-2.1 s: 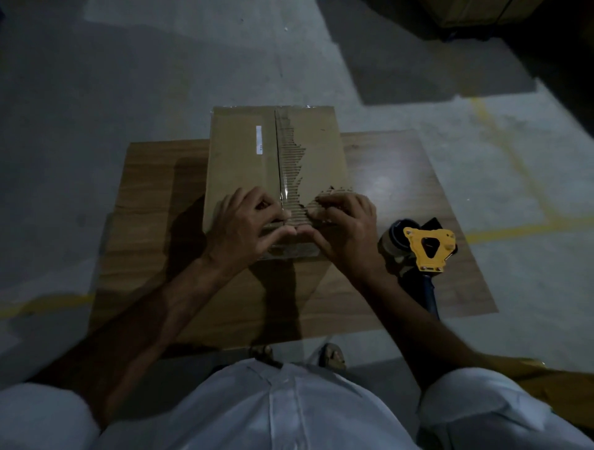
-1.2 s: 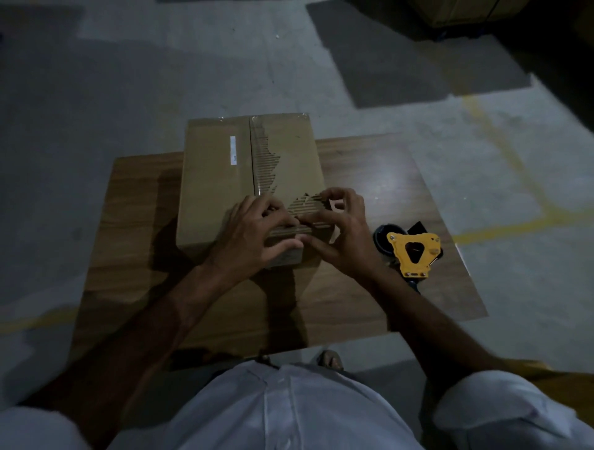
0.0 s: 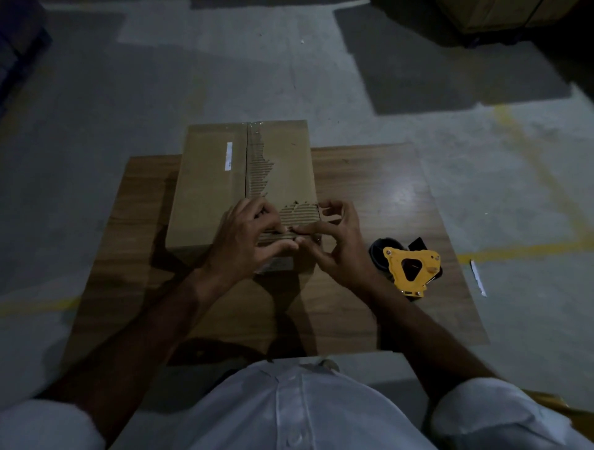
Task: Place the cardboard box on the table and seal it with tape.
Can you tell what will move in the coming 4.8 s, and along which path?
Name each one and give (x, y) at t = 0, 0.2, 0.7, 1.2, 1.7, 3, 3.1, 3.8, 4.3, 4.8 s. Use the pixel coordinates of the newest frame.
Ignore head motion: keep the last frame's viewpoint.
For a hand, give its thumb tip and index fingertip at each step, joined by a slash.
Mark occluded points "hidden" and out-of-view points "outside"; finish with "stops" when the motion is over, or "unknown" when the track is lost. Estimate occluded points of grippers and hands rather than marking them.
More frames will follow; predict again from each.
taped cardboard box with white label: (245, 194) (245, 194) (246, 192) (249, 194) (251, 195) (243, 190) (242, 190) (237, 189) (234, 188) (230, 187)
left hand: (298, 244)/(280, 231) (293, 251)/(281, 229) (301, 248)/(293, 227) (314, 237)/(306, 223) (307, 253)/(304, 223) (293, 238)/(283, 224) (293, 241)/(283, 224) (266, 246)/(269, 220) (251, 240)/(249, 221) (233, 241)/(238, 220)
right hand: (301, 239)/(299, 225) (301, 246)/(300, 226) (311, 242)/(310, 223) (322, 233)/(318, 222) (317, 248)/(320, 229) (301, 234)/(304, 220) (301, 241)/(305, 221) (287, 243)/(289, 220) (266, 239)/(269, 217) (249, 237)/(255, 218)

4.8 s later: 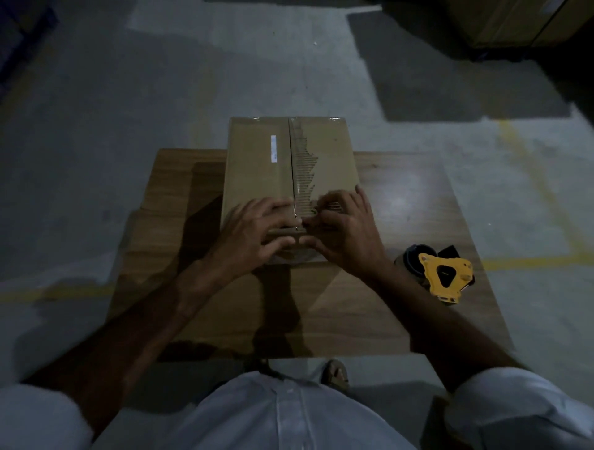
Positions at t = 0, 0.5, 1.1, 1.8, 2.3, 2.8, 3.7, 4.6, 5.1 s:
taped cardboard box with white label: (291, 186) (288, 185) (284, 181) (280, 181) (279, 177) (272, 176) (283, 179) (294, 179) (289, 178)
left hand: (291, 239)/(295, 219) (267, 233)/(269, 214) (248, 234)/(249, 207) (211, 239)/(232, 208) (211, 223)/(227, 209) (212, 219)/(225, 202) (255, 233)/(232, 212) (315, 227)/(310, 210) (313, 243)/(313, 216)
right hand: (306, 236)/(311, 218) (279, 237)/(282, 219) (259, 233)/(267, 216) (243, 236)/(241, 219) (226, 236)/(242, 220) (210, 226)/(239, 220) (273, 234)/(275, 212) (323, 228)/(335, 203) (310, 248)/(317, 219)

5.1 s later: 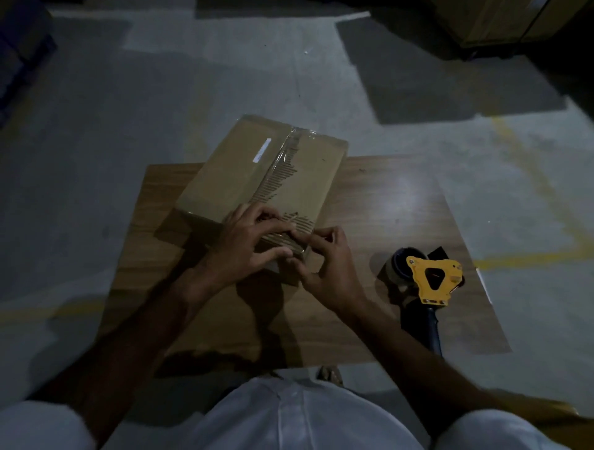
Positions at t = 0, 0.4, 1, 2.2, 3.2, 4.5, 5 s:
taped cardboard box with white label: (265, 190) (261, 190) (262, 184) (258, 188) (252, 192) (247, 192) (227, 204)
left hand: (292, 253)/(292, 226) (273, 258)/(276, 235) (243, 260)/(250, 232) (231, 256)/(252, 233) (259, 263)/(256, 234) (266, 262)/(264, 236) (263, 254)/(274, 229)
right hand: (289, 258)/(295, 229) (293, 252)/(284, 238) (260, 259)/(272, 236) (248, 263)/(268, 238) (262, 259)/(274, 241) (275, 258)/(282, 234) (290, 257)/(292, 225)

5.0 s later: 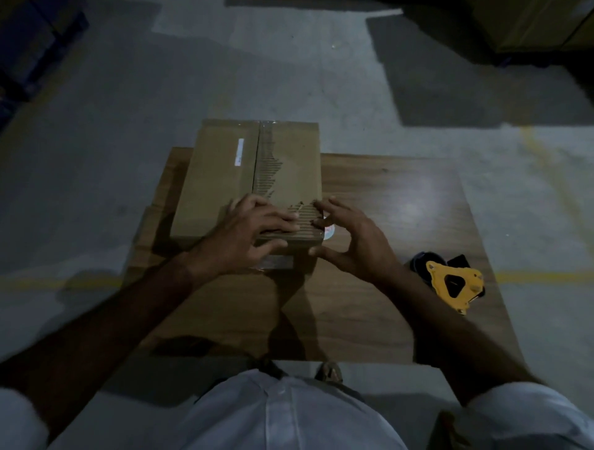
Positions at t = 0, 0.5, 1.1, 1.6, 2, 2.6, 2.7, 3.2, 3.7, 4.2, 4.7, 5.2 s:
taped cardboard box with white label: (253, 190) (245, 186) (252, 191) (261, 211) (279, 215) (291, 216) (294, 215) (303, 220) (298, 263) (390, 312) outside hidden
left hand: (285, 244)/(299, 220) (233, 245)/(265, 210) (232, 258)/(238, 204) (242, 198)/(236, 181) (222, 202)/(222, 191) (254, 232)/(255, 207) (273, 238)/(274, 210) (286, 182)/(282, 150) (279, 249)/(279, 191) (361, 255)/(383, 188) outside unknown
right hand: (312, 250)/(316, 218) (270, 241)/(273, 221) (269, 232)/(273, 220) (252, 260)/(306, 204) (284, 214)/(319, 191) (302, 215)/(308, 196) (311, 209)/(316, 195) (304, 239)/(344, 224) (330, 260)/(375, 243) (456, 341)/(553, 338) unknown

